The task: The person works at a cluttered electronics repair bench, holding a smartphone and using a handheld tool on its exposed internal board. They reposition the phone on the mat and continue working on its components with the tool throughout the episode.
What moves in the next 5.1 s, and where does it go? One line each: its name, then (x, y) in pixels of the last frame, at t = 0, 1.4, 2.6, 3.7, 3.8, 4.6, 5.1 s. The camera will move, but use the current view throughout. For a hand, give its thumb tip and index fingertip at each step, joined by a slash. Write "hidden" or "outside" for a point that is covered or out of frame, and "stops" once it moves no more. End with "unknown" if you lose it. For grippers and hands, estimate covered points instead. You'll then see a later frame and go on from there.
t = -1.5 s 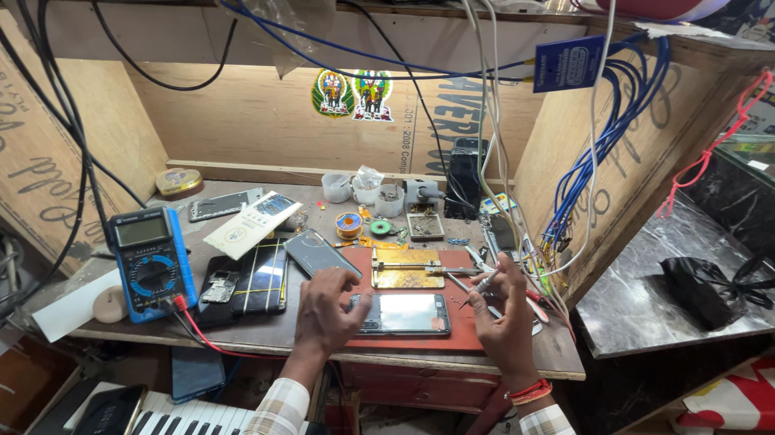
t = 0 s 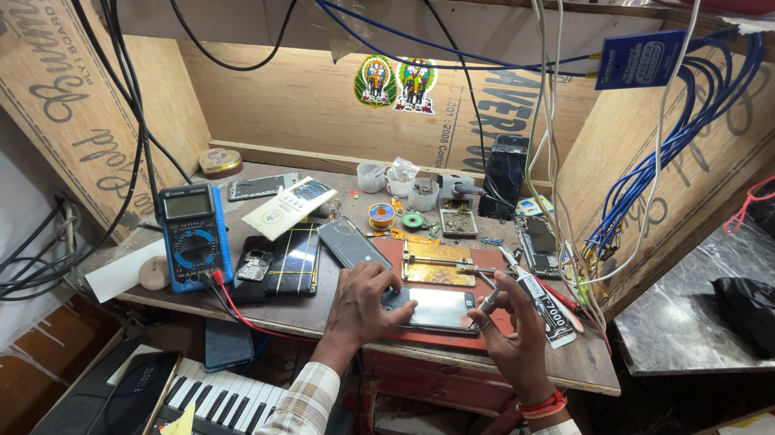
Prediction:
right hand: (471, 315)/(496, 272) (472, 310)/(501, 260) (471, 307)/(506, 257) (474, 300)/(509, 256) (475, 300)/(509, 255) stops

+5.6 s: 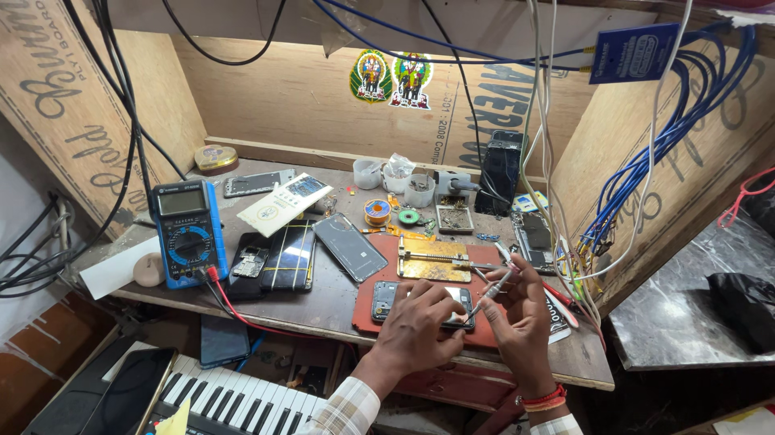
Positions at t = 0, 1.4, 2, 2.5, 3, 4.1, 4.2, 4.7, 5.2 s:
silver precision screwdriver: (492, 291) (500, 291) (497, 292) (483, 295) (485, 291) (491, 287) (491, 287) (537, 282) (541, 282)
left hand: (460, 334)/(458, 316) (469, 334)/(455, 314) (467, 335)/(452, 317) (466, 335)/(450, 317) (465, 332)/(451, 313) (464, 331)/(453, 313) (463, 329)/(453, 311) (467, 302)/(466, 298) (481, 292)/(479, 292)
right hand: (482, 300)/(512, 255) (486, 304)/(516, 262) (487, 306)/(515, 262) (468, 310)/(496, 271) (478, 308)/(504, 265) (478, 302)/(513, 261) (479, 301)/(515, 259) (514, 289)/(577, 267) (515, 289)/(577, 269)

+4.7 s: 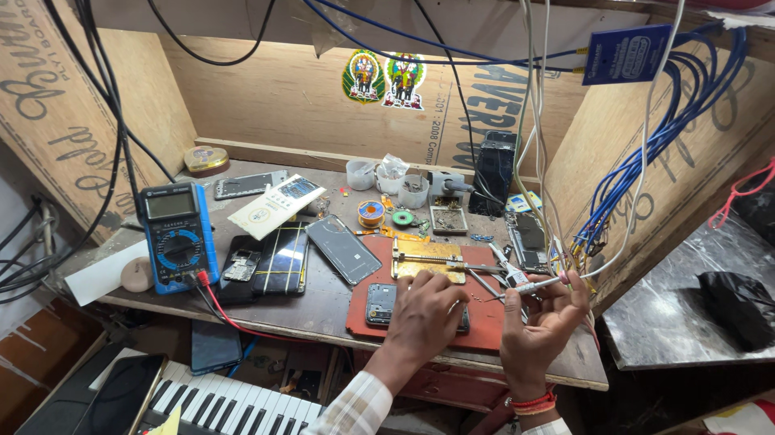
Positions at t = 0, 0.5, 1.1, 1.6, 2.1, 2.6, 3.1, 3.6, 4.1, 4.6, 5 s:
silver precision screwdriver: (533, 286) (537, 287) (497, 282) (493, 284) (498, 284) (508, 283) (501, 288) (500, 288) (494, 289) (485, 292) (482, 292)
left hand: (462, 307)/(461, 304) (477, 296)/(474, 296) (427, 307)/(428, 301) (429, 311)/(427, 310) (426, 311)/(426, 306) (407, 299)/(410, 282) (375, 305)/(369, 278) stops
right hand: (509, 293)/(573, 271) (511, 294)/(573, 273) (480, 295)/(520, 263) (476, 297)/(512, 261) (483, 295)/(520, 264) (493, 290)/(535, 262) (487, 294)/(524, 263) (485, 296)/(520, 263) (478, 298)/(509, 266) (467, 304)/(493, 268) (468, 307)/(490, 268)

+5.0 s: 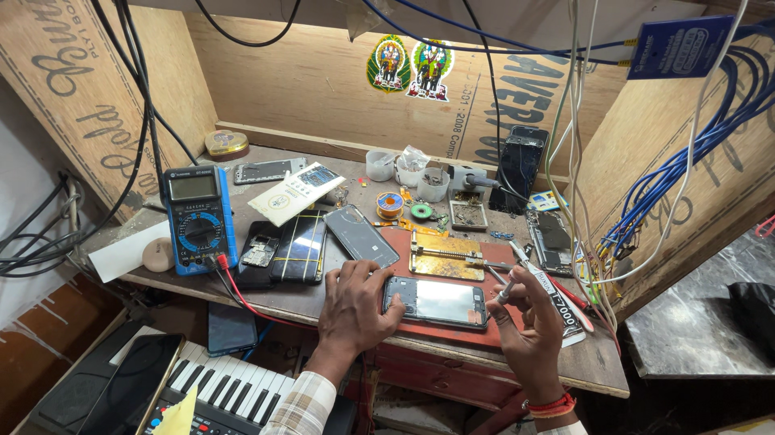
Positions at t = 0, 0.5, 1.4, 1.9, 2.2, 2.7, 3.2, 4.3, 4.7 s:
right hand: (489, 306)/(515, 268) (486, 306)/(514, 265) (493, 305)/(524, 261) (498, 307)/(527, 261) (495, 306)/(528, 261) (506, 313)/(530, 262) (499, 306)/(531, 260) stops

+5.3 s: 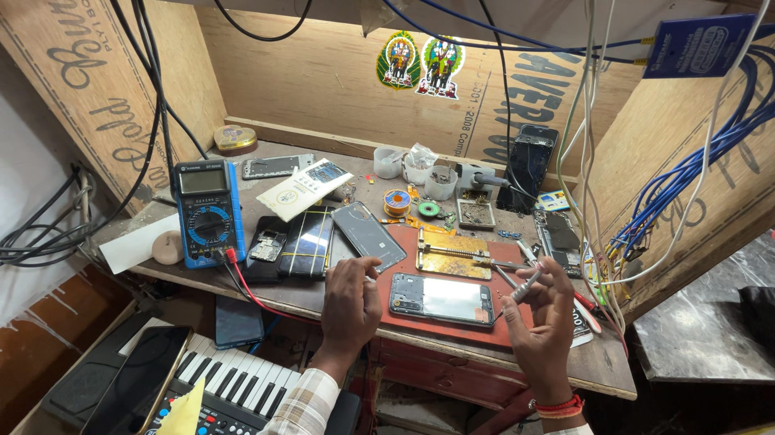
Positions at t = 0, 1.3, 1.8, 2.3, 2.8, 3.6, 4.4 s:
silver precision screwdriver: (523, 289) (411, 281) (410, 279) (398, 279) (402, 280) (407, 272) (407, 274)
left hand: (367, 282)/(378, 263) (368, 290)/(381, 273) (369, 291)/(381, 275) (369, 287)/(380, 272) (370, 289)/(381, 273) (368, 289)/(381, 273) (367, 288)/(380, 279)
right hand: (506, 302)/(544, 259) (402, 289)/(427, 253) (398, 291)/(423, 251) (392, 296)/(403, 253) (394, 296)/(412, 250) (399, 293)/(421, 241) (405, 293)/(422, 241)

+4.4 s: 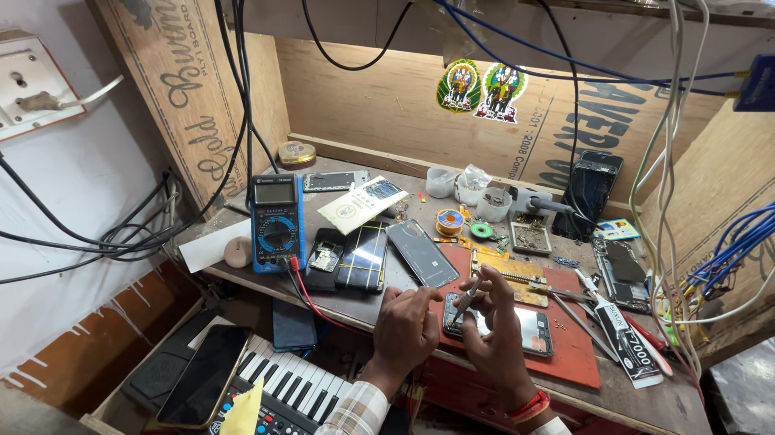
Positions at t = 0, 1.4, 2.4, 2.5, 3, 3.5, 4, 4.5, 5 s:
silver precision screwdriver: (467, 297) (473, 299) (631, 314) (629, 313) (643, 317) (594, 314) (508, 310) (504, 308) (494, 310)
left hand: (425, 308)/(439, 300) (445, 336)/(447, 319) (493, 316)/(489, 312) (532, 320)/(531, 315) (566, 322)/(563, 325) (455, 293)/(461, 289) (460, 310)/(457, 306) stops
right hand: (464, 317)/(484, 265) (458, 315)/(492, 268) (601, 319)/(683, 302) (598, 320)/(676, 302) (608, 322)/(692, 304) (570, 329)/(629, 292) (493, 324)/(534, 283) (490, 322)/(526, 281) (477, 323)/(506, 280)

